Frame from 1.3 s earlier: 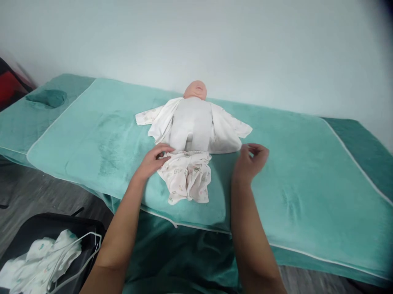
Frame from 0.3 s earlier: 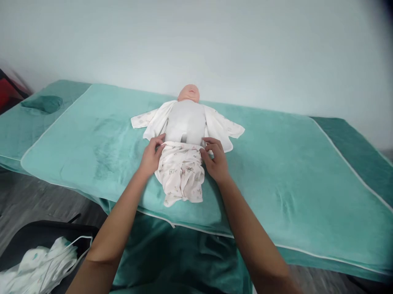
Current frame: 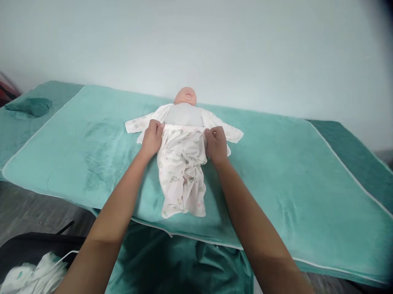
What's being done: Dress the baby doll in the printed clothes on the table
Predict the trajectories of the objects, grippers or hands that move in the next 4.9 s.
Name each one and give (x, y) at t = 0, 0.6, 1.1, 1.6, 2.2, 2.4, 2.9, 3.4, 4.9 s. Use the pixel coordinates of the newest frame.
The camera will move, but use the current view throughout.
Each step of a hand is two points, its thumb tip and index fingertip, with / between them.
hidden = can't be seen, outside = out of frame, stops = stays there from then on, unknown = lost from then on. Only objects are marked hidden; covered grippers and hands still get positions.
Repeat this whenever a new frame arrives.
left hand: (162, 128)/(161, 130) (161, 147)/(164, 140) (166, 148)/(166, 144) (171, 138)/(164, 139) (167, 134)/(164, 133) (163, 137)/(164, 133) (166, 135)/(164, 135) (167, 131)/(161, 135) (165, 130)/(165, 129)
right hand: (205, 132)/(208, 138) (196, 151)/(197, 145) (192, 145)/(193, 140) (194, 141)/(193, 135) (197, 138)/(195, 136) (198, 140)/(197, 135) (200, 138)/(201, 135) (202, 136)/(203, 132) (201, 125)/(200, 125)

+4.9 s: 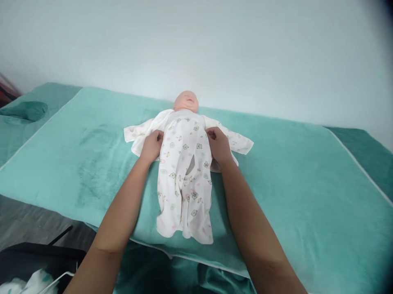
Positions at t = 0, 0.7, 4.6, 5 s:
left hand: (165, 138)/(166, 138) (174, 143)/(173, 138) (167, 135)/(166, 130) (172, 121)/(172, 121)
right hand: (205, 135)/(204, 134) (202, 144)/(199, 137) (205, 135)/(204, 134) (198, 127)/(197, 125)

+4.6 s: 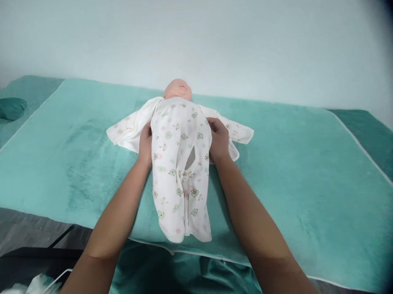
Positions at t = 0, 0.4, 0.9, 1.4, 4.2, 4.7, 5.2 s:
white printed baby pants: (181, 166) (179, 166) (179, 161) (178, 164) (188, 170) (176, 174) (176, 174)
white printed baby shirt: (179, 129) (179, 129) (179, 129) (179, 129) (179, 129) (175, 137) (177, 136)
left hand: (161, 127)/(160, 123) (166, 112)/(166, 112) (165, 104)/(162, 103) (153, 120)/(160, 118) (151, 161)/(160, 164) (137, 162)/(146, 161) (133, 149)/(132, 144)
right hand: (203, 125)/(202, 124) (194, 117)/(194, 115) (189, 104)/(192, 106) (200, 117)/(197, 116) (194, 162)/(187, 156) (231, 170)/(216, 163) (228, 135)/(224, 136)

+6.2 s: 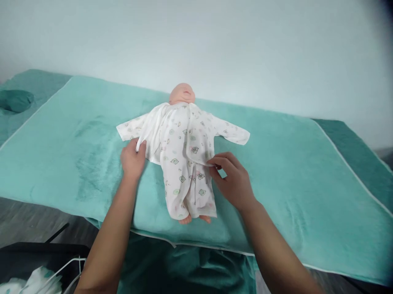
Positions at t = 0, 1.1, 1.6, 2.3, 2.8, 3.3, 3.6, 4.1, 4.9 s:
left hand: (144, 142)/(144, 142) (144, 142)/(144, 142) (144, 142)/(144, 142) (144, 142)/(144, 143) (185, 133)/(189, 129) (173, 110)/(176, 108) (183, 105)/(187, 104) (183, 101)/(184, 102) (183, 103)/(183, 106)
right hand: (213, 166)/(206, 165) (177, 224)/(177, 231) (200, 221)/(203, 211) (203, 233)/(204, 232) (199, 103)/(201, 107) (195, 103)/(195, 107) (195, 101)/(195, 105) (192, 100)/(192, 104) (189, 103)/(187, 104)

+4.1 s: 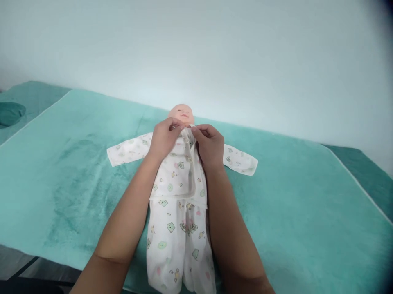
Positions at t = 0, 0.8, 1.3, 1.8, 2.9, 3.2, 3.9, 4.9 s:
left hand: (182, 127)/(183, 128) (181, 129)/(182, 131) (181, 124)/(183, 130) (180, 129)/(182, 125) (183, 147)/(185, 147) (183, 145)/(183, 147) (183, 142)/(182, 146) (183, 143)/(187, 142)
right hand: (192, 128)/(192, 131) (188, 130)/(186, 131) (186, 131)/(183, 132) (191, 128)/(187, 134) (188, 148)/(190, 151) (193, 145)/(193, 147) (192, 146)/(192, 147) (195, 143)/(193, 143)

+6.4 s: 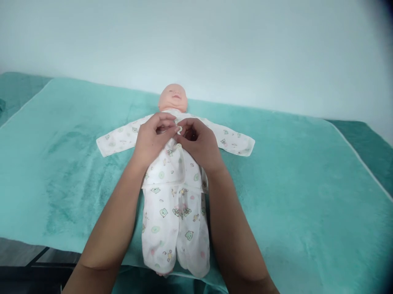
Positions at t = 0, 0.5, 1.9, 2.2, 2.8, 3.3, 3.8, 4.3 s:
left hand: (175, 129)/(175, 121) (173, 133)/(176, 120) (177, 149)/(173, 150) (174, 146)/(170, 148) (172, 144)/(168, 143) (182, 144)/(177, 145) (182, 147)/(174, 144) (180, 149)/(176, 142)
right hand: (176, 135)/(178, 128) (176, 139)/(177, 129) (186, 154)/(182, 156) (172, 156)/(178, 155) (185, 151)/(188, 152) (182, 147)/(183, 145) (173, 155)/(182, 148) (171, 156)/(176, 148)

